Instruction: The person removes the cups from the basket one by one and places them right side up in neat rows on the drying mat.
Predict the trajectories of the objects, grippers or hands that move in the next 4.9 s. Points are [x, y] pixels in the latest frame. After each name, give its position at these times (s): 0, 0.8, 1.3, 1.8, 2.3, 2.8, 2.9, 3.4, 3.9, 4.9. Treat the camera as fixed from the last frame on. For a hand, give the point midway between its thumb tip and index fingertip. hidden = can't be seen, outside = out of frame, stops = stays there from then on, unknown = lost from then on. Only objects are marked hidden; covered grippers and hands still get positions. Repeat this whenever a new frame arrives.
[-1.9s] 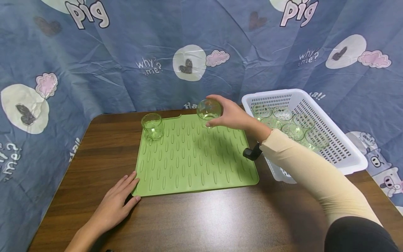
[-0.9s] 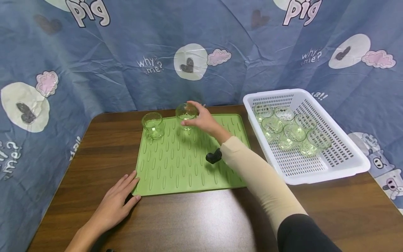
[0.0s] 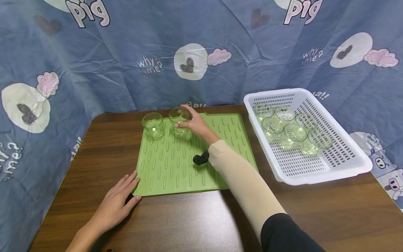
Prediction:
right hand: [172, 114] [169, 117] [170, 118] [169, 117] [171, 116] [176, 109] [178, 109] [190, 124] [192, 132] [259, 131]

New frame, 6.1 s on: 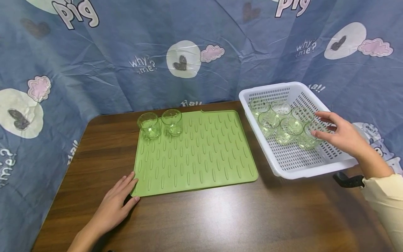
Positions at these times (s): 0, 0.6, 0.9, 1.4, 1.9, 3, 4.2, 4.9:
clear green glass cup: [312, 136] [312, 136] [311, 137] [312, 137] [315, 135] [318, 123] [319, 115] [279, 102]
right hand: [305, 123] [302, 130] [304, 131] [302, 133] [305, 131] [314, 117] [310, 110] [268, 97]

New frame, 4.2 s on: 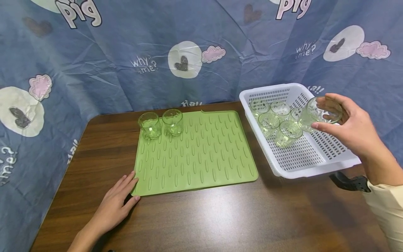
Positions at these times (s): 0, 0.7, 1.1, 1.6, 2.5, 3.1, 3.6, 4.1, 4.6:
clear green glass cup: [319, 115] [281, 101] [251, 98] [219, 97] [205, 105] [208, 113] [206, 119] [204, 119] [199, 120]
right hand: [310, 110] [269, 98] [240, 93] [209, 92] [196, 98] [200, 107] [198, 112] [196, 113] [191, 113]

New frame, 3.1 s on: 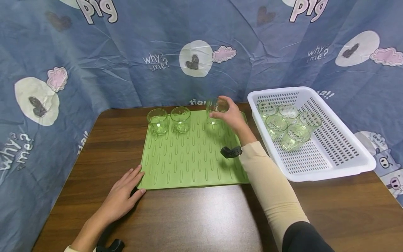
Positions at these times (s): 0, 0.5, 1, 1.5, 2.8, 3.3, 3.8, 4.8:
clear green glass cup: [217, 112] [214, 118] [212, 118] [207, 118] [204, 119] stops
right hand: [208, 106] [206, 111] [205, 112] [199, 112] [197, 113] [197, 113] [197, 113] [203, 105]

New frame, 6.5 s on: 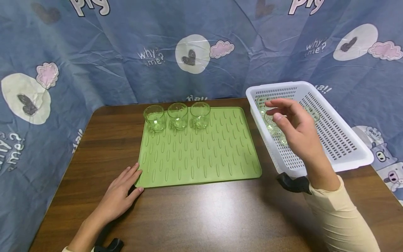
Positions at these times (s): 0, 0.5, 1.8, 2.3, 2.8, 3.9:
right hand: [265, 108] [298, 92] [303, 100] [300, 108] [297, 110] [298, 111]

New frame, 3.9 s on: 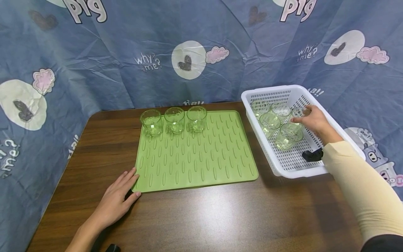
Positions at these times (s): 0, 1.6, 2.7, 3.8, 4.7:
clear green glass cup: [300, 118] [310, 105] [254, 93] [222, 112] [220, 118]
right hand: [292, 113] [304, 97] [241, 87] [214, 105] [212, 110]

